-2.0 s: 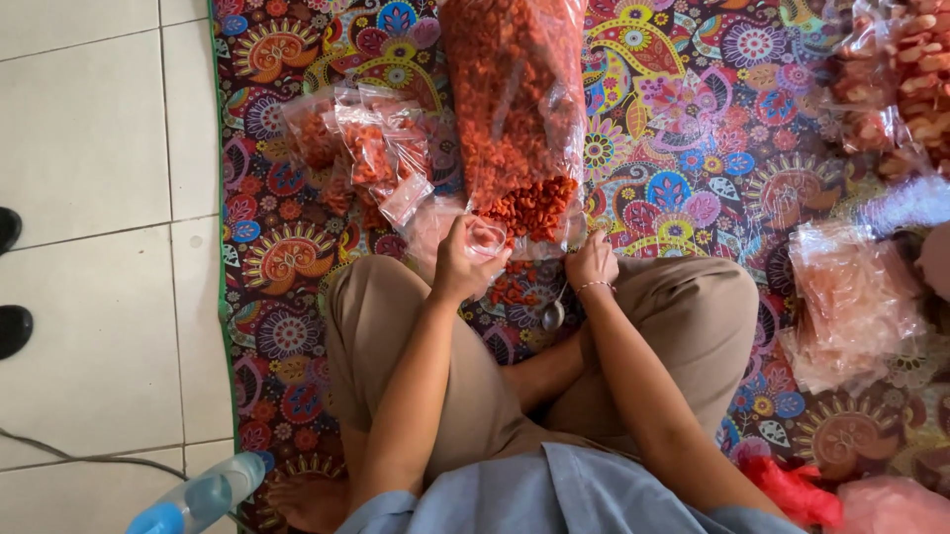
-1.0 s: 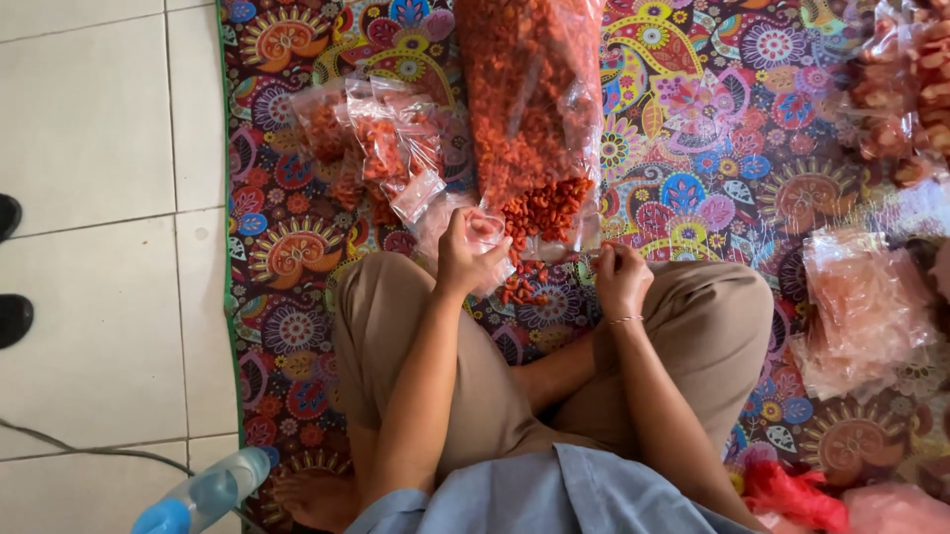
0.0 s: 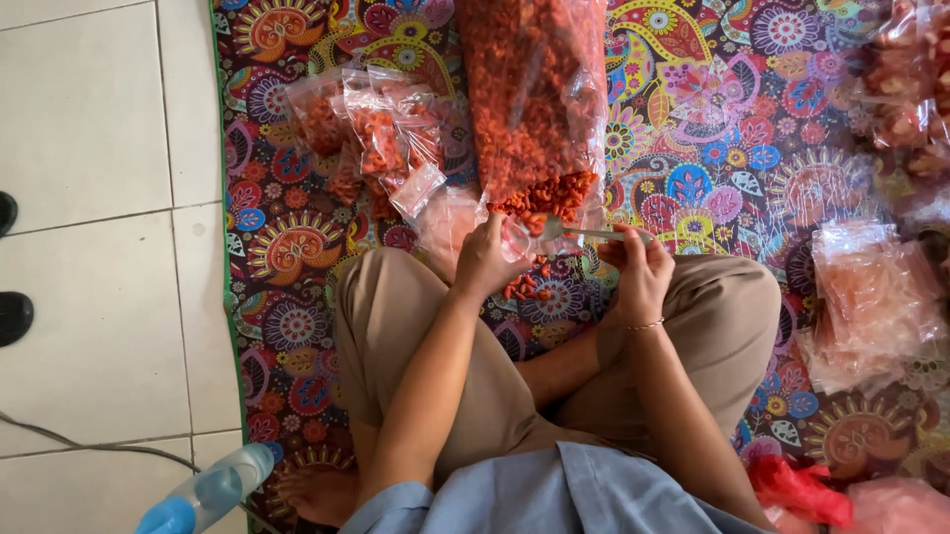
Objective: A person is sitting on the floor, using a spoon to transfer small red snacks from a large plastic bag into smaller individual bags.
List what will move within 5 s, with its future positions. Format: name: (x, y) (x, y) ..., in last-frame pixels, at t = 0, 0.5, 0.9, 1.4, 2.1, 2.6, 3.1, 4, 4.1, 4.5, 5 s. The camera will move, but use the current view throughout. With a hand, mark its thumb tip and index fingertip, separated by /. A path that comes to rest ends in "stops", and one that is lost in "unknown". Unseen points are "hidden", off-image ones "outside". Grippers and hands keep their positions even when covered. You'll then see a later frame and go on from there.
metal spoon: (582, 231) (588, 228) (569, 234) (574, 235) (573, 231) (560, 248) (543, 233) (558, 245) (564, 244) (545, 234) (561, 251)
left hand: (538, 258)/(509, 222) (512, 245)/(490, 214) (515, 248)/(493, 217) (517, 250)/(497, 220) (510, 244)/(488, 215) (511, 241)/(485, 211) (519, 253)/(497, 223) (509, 249)/(488, 218) (512, 248)/(489, 220) (519, 252)/(498, 224) (509, 246)/(488, 219)
right hand: (634, 232)/(623, 228) (618, 229)/(609, 225) (595, 239)/(590, 236) (615, 238)/(607, 236) (611, 230)/(602, 228) (598, 248)/(592, 245) (582, 237)/(574, 233) (597, 249)/(588, 247) (606, 245)/(597, 244) (582, 242)/(572, 239) (592, 256)/(586, 254)

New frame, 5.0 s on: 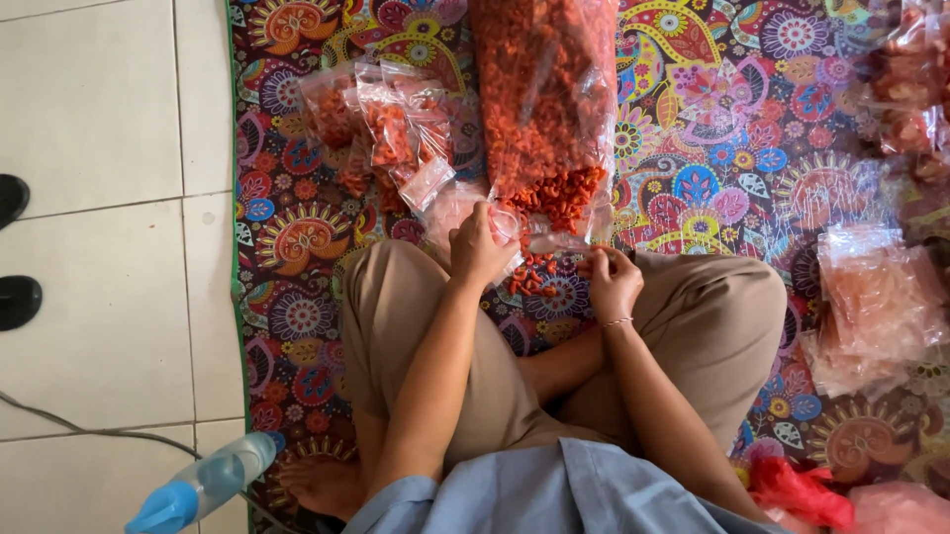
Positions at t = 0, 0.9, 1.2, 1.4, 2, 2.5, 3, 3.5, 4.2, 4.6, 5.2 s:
metal spoon: (566, 246) (566, 220) (567, 235) (560, 242) (558, 238) (572, 225) (569, 233) (558, 234) (553, 231) (562, 224) (572, 222)
right hand: (597, 252)/(591, 250) (607, 230)/(598, 223) (595, 240)/(591, 238) (600, 244)/(592, 244) (591, 241)/(585, 237) (613, 231)/(604, 226) (597, 236)/(592, 233) (590, 234)/(584, 232) (590, 236)/(581, 231) (583, 226)/(579, 223) (619, 227)/(610, 225)

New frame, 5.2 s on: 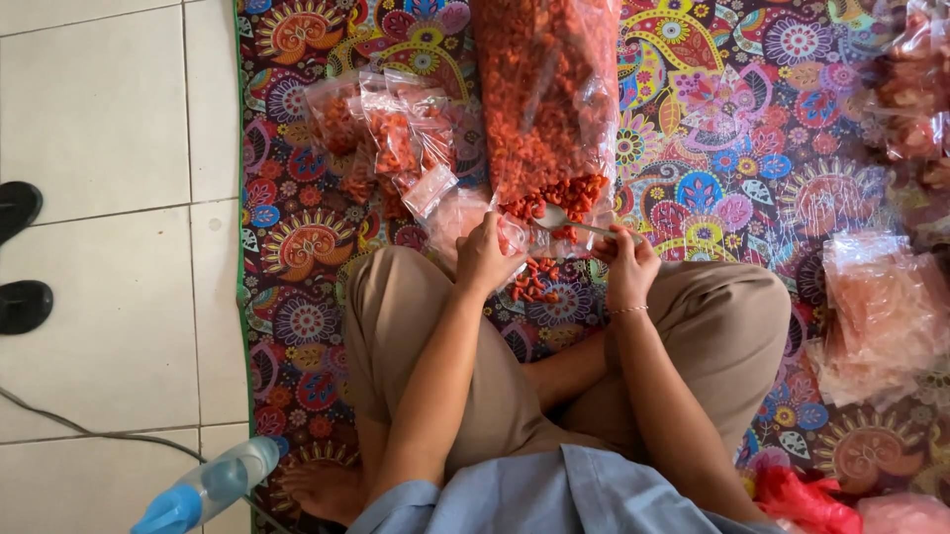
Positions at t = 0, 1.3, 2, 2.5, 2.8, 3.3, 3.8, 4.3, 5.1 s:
metal spoon: (577, 225) (570, 242) (577, 237) (575, 224) (568, 242) (558, 236) (570, 221) (566, 259) (559, 239)
small clear plastic bag: (509, 240) (511, 240) (510, 240) (509, 240) (508, 245) (514, 254) (525, 251) (523, 248) (513, 246)
left hand: (524, 251)/(503, 224) (521, 251)/(503, 224) (520, 251)/(502, 223) (520, 254)/(502, 222) (525, 262)/(507, 230) (532, 277)/(510, 246) (543, 267)/(521, 241) (544, 261)/(523, 237) (530, 261)/(510, 232)
right hand: (624, 231)/(616, 229) (605, 244)/(596, 240) (619, 242)/(611, 240) (607, 243)/(600, 233) (598, 257)/(591, 249) (577, 244)/(572, 238) (614, 239)/(606, 229) (588, 281)/(581, 264) (586, 257)/(583, 249)

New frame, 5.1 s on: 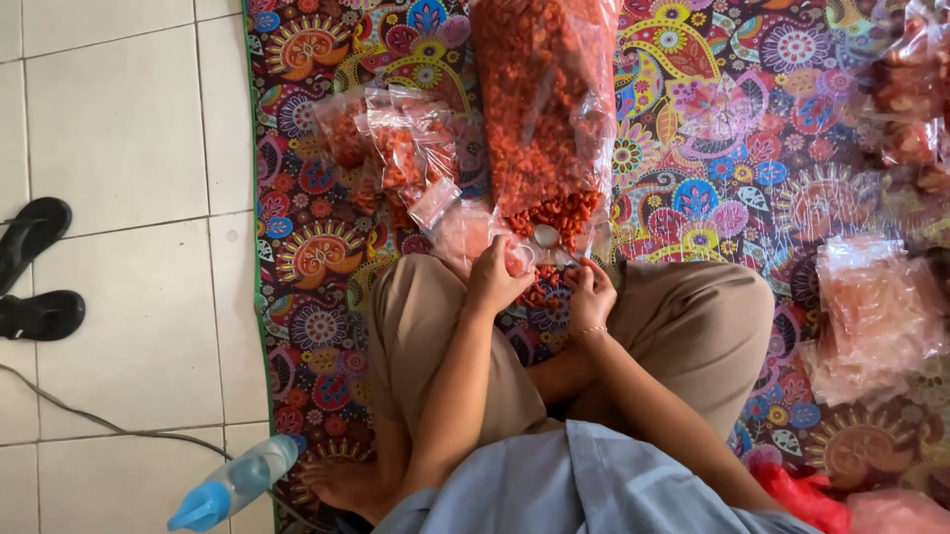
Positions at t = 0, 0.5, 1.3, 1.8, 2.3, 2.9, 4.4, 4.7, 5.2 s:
metal spoon: (563, 249) (562, 250) (565, 253) (553, 249) (555, 252) (551, 269) (553, 248) (551, 248) (563, 251)
right hand: (589, 267)/(586, 259) (590, 262)/(585, 255) (599, 279)/(589, 264) (576, 266)/(572, 258) (584, 266)/(577, 257) (581, 292)/(571, 279) (580, 261)/(576, 254) (578, 257)/(573, 251) (602, 273)/(590, 262)

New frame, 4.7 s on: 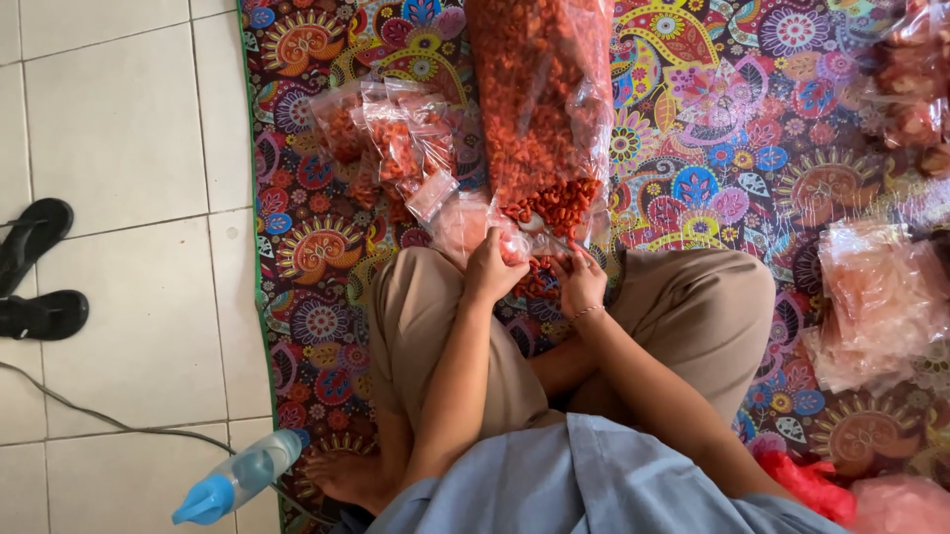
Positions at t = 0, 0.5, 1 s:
metal spoon: (554, 242) (565, 245) (573, 244)
right hand: (581, 251)/(576, 245) (604, 267)/(592, 256) (593, 255)/(587, 249)

